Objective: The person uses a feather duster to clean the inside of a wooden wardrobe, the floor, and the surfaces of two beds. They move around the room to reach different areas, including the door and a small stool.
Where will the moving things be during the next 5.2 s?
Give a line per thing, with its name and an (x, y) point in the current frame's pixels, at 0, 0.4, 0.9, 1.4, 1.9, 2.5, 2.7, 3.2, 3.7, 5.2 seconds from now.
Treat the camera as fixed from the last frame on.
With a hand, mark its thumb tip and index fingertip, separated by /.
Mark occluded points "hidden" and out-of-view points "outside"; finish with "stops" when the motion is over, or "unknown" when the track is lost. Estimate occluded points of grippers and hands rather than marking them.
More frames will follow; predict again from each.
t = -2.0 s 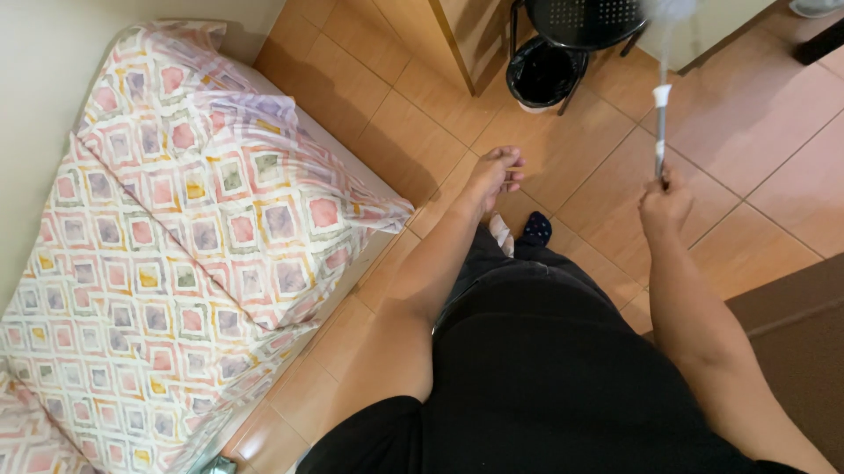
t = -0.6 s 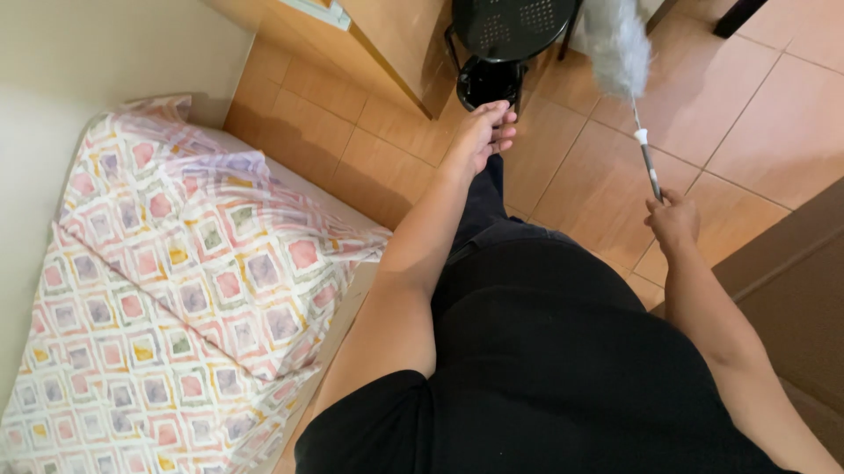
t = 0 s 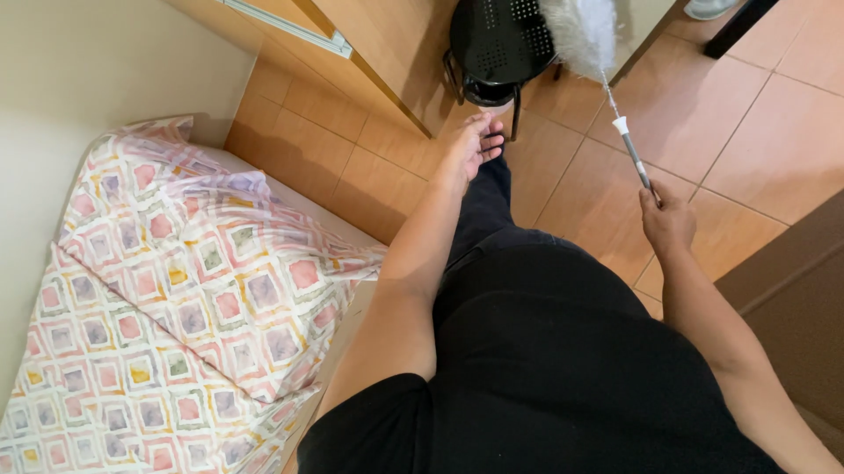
grey feather duster: (616, 113) (534, 162) (445, 180) (398, 126) (347, 138) (240, 208) (204, 193) (392, 140) (292, 134) (180, 177)
left hand: (488, 115)/(492, 116) (459, 136)/(465, 134) (388, 194)/(396, 192) (373, 206)/(381, 204) (359, 198)/(368, 194) (312, 207)/(320, 199) (312, 228)/(318, 223) (373, 218)/(379, 213) (406, 265)/(410, 259) (235, 269)/(240, 263)
right hand: (643, 192)/(651, 183) (587, 218)/(584, 214) (471, 215)/(473, 216) (387, 100)/(386, 99) (357, 202)/(363, 197) (252, 234)/(255, 228) (277, 227)/(273, 226) (444, 156)/(440, 156) (360, 159)/(355, 159) (218, 170)/(224, 175)

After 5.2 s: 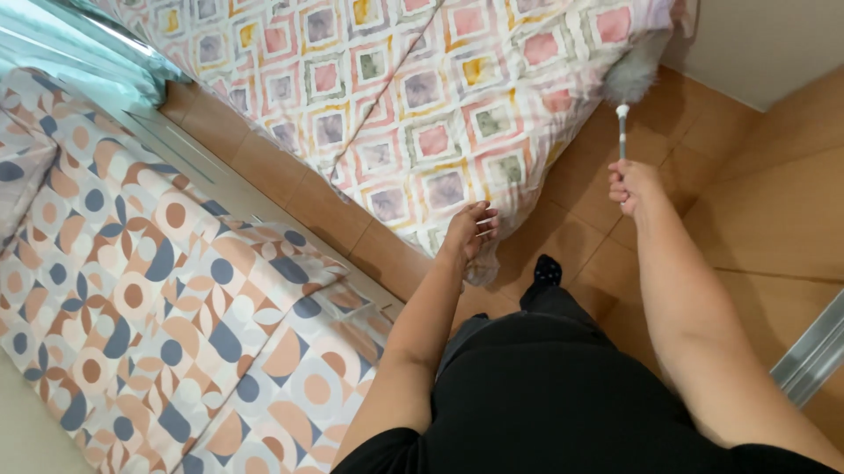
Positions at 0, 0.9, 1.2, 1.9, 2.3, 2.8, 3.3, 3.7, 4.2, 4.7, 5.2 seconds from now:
grey feather duster: (622, 107) (685, 73) (570, 129) (511, 243) (488, 334) (368, 406) (309, 406) (574, 291) (543, 226) (477, 262) (511, 244)
left hand: (481, 204)/(488, 204) (485, 209)/(492, 208) (441, 258)/(448, 257) (432, 354)/(439, 353) (429, 420)/(434, 415) outside (377, 436)/(382, 430) (418, 375)/(423, 374) (430, 345)/(433, 342) (401, 354)/(407, 353) (399, 347)/(404, 345)
right hand: (621, 161)/(613, 169) (650, 146)/(643, 151) (557, 215)/(552, 219) (542, 323)/(542, 319) (544, 404)/(550, 395) (426, 462)/(427, 460) (401, 439)/(403, 429) (576, 365)/(572, 375) (552, 301)/(548, 305) (529, 324)/(528, 314) (529, 321)/(530, 311)

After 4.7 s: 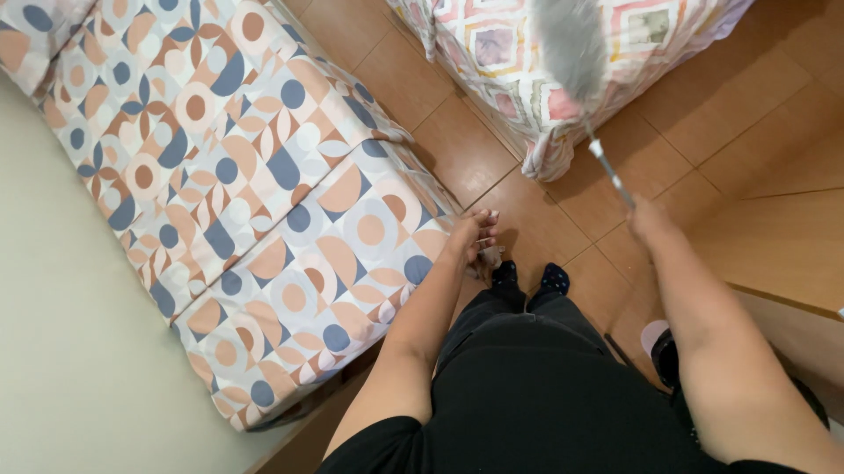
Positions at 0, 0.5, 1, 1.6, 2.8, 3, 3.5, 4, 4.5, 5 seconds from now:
grey feather duster: (589, 136) (649, 109) (599, 114) (538, 118) (521, 62) (595, 74) outside (726, 3) outside outside
left hand: (487, 211)/(491, 213) (492, 198)/(495, 199) (476, 195)/(480, 197) (464, 201)/(470, 202) (479, 178)/(485, 179) (498, 155)/(501, 158) (576, 82)/(584, 91) (638, 79)/(639, 69) (594, 10)/(595, 5) outside
right hand: (630, 212)/(630, 203) (639, 202)/(642, 193) (623, 212)/(628, 198) (596, 197)/(599, 181) (530, 151)/(527, 158) (586, 151)/(585, 153) (571, 107)/(577, 87) (632, 71)/(621, 62) (576, 27)/(576, 18) outside

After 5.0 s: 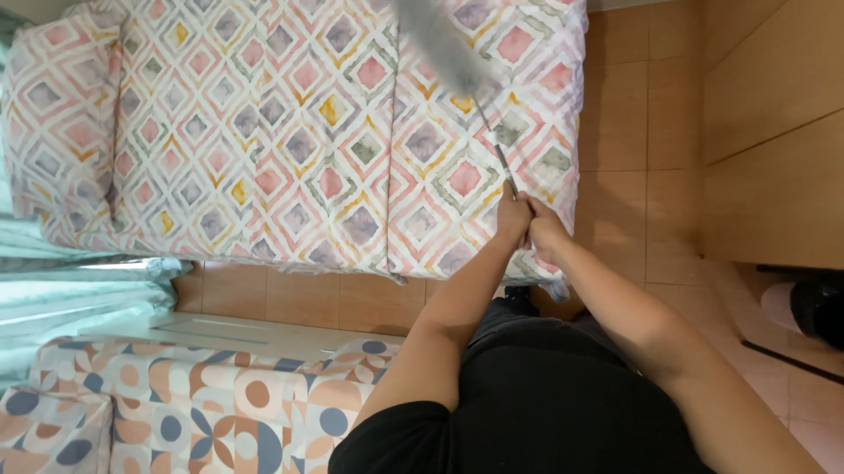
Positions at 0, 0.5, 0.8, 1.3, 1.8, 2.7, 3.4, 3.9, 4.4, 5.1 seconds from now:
grey feather duster: (487, 126) (509, 78) (470, 75) (521, 74) (517, 130) (739, 267) outside outside outside outside
left hand: (524, 191)/(515, 179) (510, 157)/(506, 137) (484, 137)/(480, 127) (497, 140)/(497, 119) (529, 193)/(512, 166) (729, 304)/(745, 324) outside outside outside outside
right hand: (521, 213)/(512, 195) (511, 188)/(510, 164) (561, 215)/(559, 212) (550, 224)/(549, 225) (624, 247)/(619, 243) (747, 327)/(747, 313) outside outside outside outside

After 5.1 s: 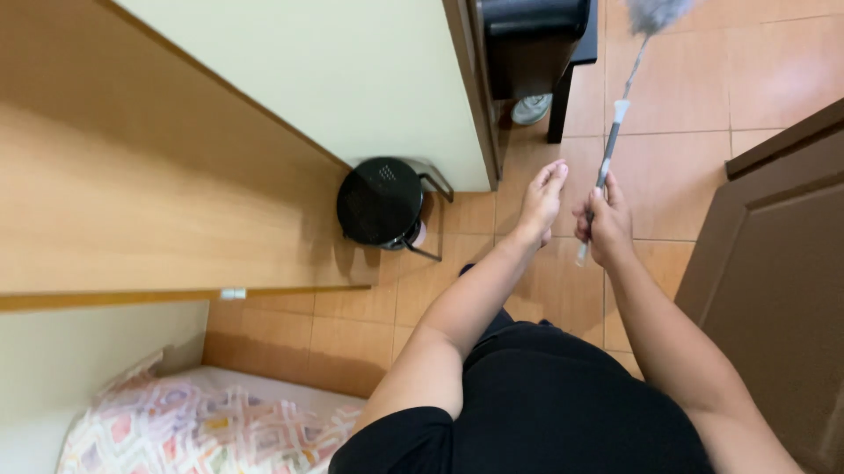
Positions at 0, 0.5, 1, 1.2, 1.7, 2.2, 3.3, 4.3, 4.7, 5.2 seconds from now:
grey feather duster: (624, 101) (628, 82) (664, 163) (669, 202) (682, 246) (691, 306) outside outside outside outside
left hand: (562, 167)/(566, 163) (575, 116)/(577, 115) (642, 186)/(645, 190) (650, 212)/(653, 217) (662, 271)/(662, 272) (690, 324)/(695, 324) outside (723, 435)/(738, 465) (754, 435)/(759, 451) (779, 456)/(781, 465)
right hand: (598, 187)/(609, 166) (588, 159)/(597, 150) (610, 209)/(622, 205) (625, 236)/(627, 234) (648, 280)/(645, 276) (707, 352)/(692, 349) outside (616, 417)/(616, 414) (663, 427)/(670, 449) (662, 433)/(682, 455)

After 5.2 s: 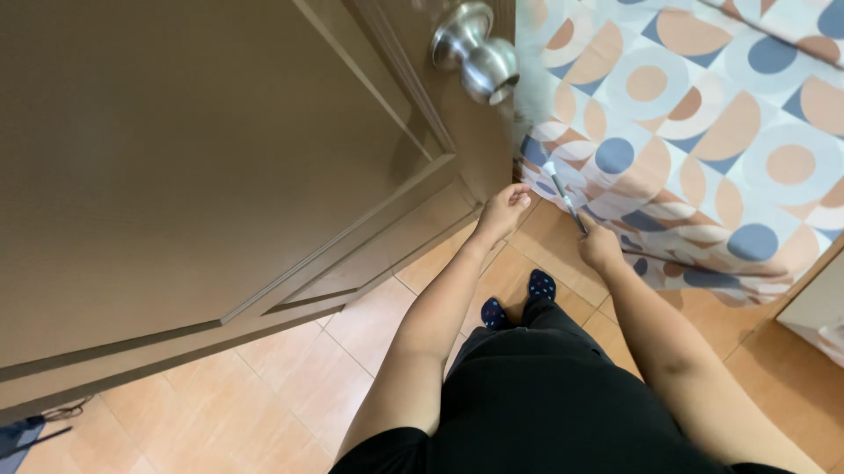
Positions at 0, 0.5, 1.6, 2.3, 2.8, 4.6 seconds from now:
grey feather duster: (547, 163) (561, 107) (528, 178) (652, 335) (643, 366) outside
brown panelled door with silver knob: (224, 171) (224, 171) (224, 171) (151, 101) hidden hidden
left hand: (528, 198)/(528, 187) (517, 180)/(514, 170) (495, 135)/(496, 116) (488, 44)/(473, 1) unknown
right hand: (582, 229)/(578, 208) (596, 149)/(589, 139) (549, 256)/(553, 242) (566, 332)/(569, 332) (556, 367)/(552, 360) (470, 456)/(472, 452)

